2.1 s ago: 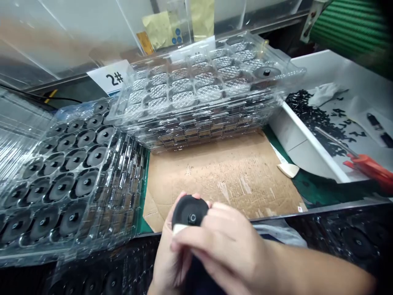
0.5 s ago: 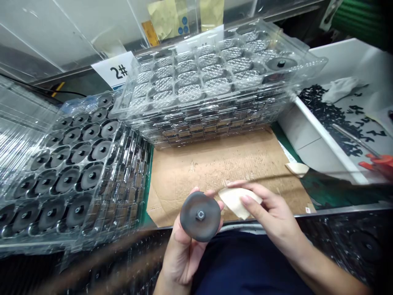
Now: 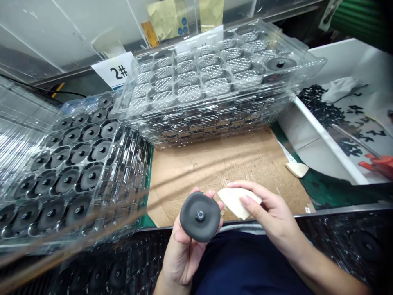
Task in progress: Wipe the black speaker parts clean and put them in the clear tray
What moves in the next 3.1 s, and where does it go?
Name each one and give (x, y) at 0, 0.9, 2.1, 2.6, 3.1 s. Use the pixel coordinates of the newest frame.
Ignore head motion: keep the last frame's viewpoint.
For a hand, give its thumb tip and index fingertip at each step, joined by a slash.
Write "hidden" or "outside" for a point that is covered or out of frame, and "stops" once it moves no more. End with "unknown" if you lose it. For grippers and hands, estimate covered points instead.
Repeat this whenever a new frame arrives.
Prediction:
round black speaker part: (200, 216) (207, 211) (209, 228) (212, 227) (208, 223)
white wedge sponge: (238, 202) (221, 205) (198, 194) (246, 189) (210, 209)
left hand: (183, 234)/(195, 193) (198, 216)/(201, 192) (209, 229)/(207, 196) (206, 231)/(218, 197) (200, 227)/(206, 200)
right hand: (240, 196)/(228, 188) (233, 216)/(218, 199) (223, 194)/(199, 196) (252, 195)/(237, 181) (232, 237)/(206, 221)

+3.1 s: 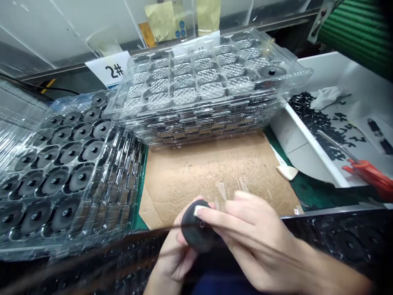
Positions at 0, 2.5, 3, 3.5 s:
round black speaker part: (199, 225) (191, 226) (196, 226) hidden
white wedge sponge: (201, 211) (219, 194) (199, 204) (171, 221)
left hand: (191, 230)/(198, 202) (189, 232)/(190, 199) (193, 228)/(197, 202) unknown
right hand: (222, 239)/(196, 224) (225, 189)/(217, 182) (211, 213)/(187, 213) (204, 227)/(180, 222)

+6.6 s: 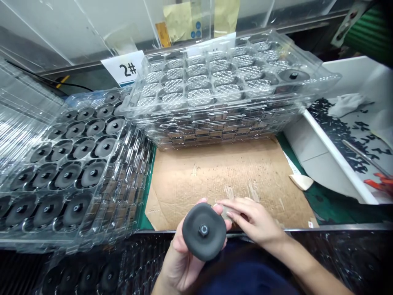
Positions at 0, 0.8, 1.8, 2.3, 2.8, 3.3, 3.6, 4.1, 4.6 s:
round black speaker part: (204, 232) (206, 240) (195, 216) (205, 209) (202, 219) (197, 226) (194, 231) (208, 218) (211, 225)
white wedge sponge: (225, 211) (226, 217) (225, 196) (195, 218) (219, 213) (178, 225) (209, 191) (212, 190) (212, 190)
left hand: (183, 242)/(201, 204) (185, 252)/(202, 210) (191, 226)/(184, 192) (198, 227)/(191, 196) (197, 236)/(189, 198) unknown
right hand: (229, 212)/(217, 205) (228, 219)/(215, 212) (228, 197)/(216, 191) (219, 233)/(203, 214) (225, 226)/(205, 213) (208, 229)/(188, 218) (218, 190)/(209, 182) (228, 204)/(218, 197) (237, 214)/(231, 202)

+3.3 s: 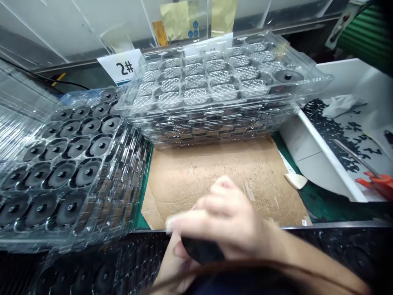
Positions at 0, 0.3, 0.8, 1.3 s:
round black speaker part: (192, 225) (189, 229) (204, 218) (206, 224)
white wedge sponge: (172, 223) (205, 191) (209, 190) (209, 190)
right hand: (201, 227)/(182, 216) (214, 189)/(206, 182) (224, 204)/(214, 197) (232, 214)/(226, 202)

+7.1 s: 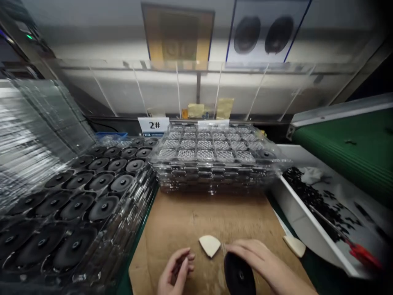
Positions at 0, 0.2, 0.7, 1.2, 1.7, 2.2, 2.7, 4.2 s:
round black speaker part: (239, 275) (224, 281) (220, 266) (211, 255) (197, 252) (187, 257) (197, 259) (233, 293)
white wedge sponge: (209, 245) (209, 245) (209, 245) (209, 245) (209, 245) (208, 241) (219, 243) (209, 268)
left hand: (186, 259)/(187, 251) outside/(211, 260) (219, 278)/(210, 244) (209, 257)/(204, 238) (187, 255)/(193, 238) (177, 262)/(180, 241) (193, 269)/(191, 243) (237, 283)/(241, 275)
right hand: outside/(226, 251) outside/(217, 258) outside/(213, 248) (209, 290)/(205, 238) (217, 272)/(213, 233) (213, 243)/(209, 233) (220, 254)/(212, 239) (236, 255)/(220, 256)

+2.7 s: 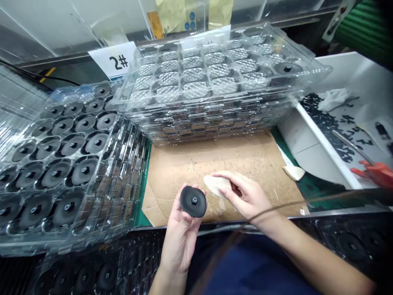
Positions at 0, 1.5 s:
round black speaker part: (193, 202) (230, 227)
white wedge sponge: (216, 184) (204, 210)
left hand: (189, 211)/(187, 188) (235, 221)/(239, 210)
right hand: (218, 194)/(208, 183) (234, 199)/(216, 201)

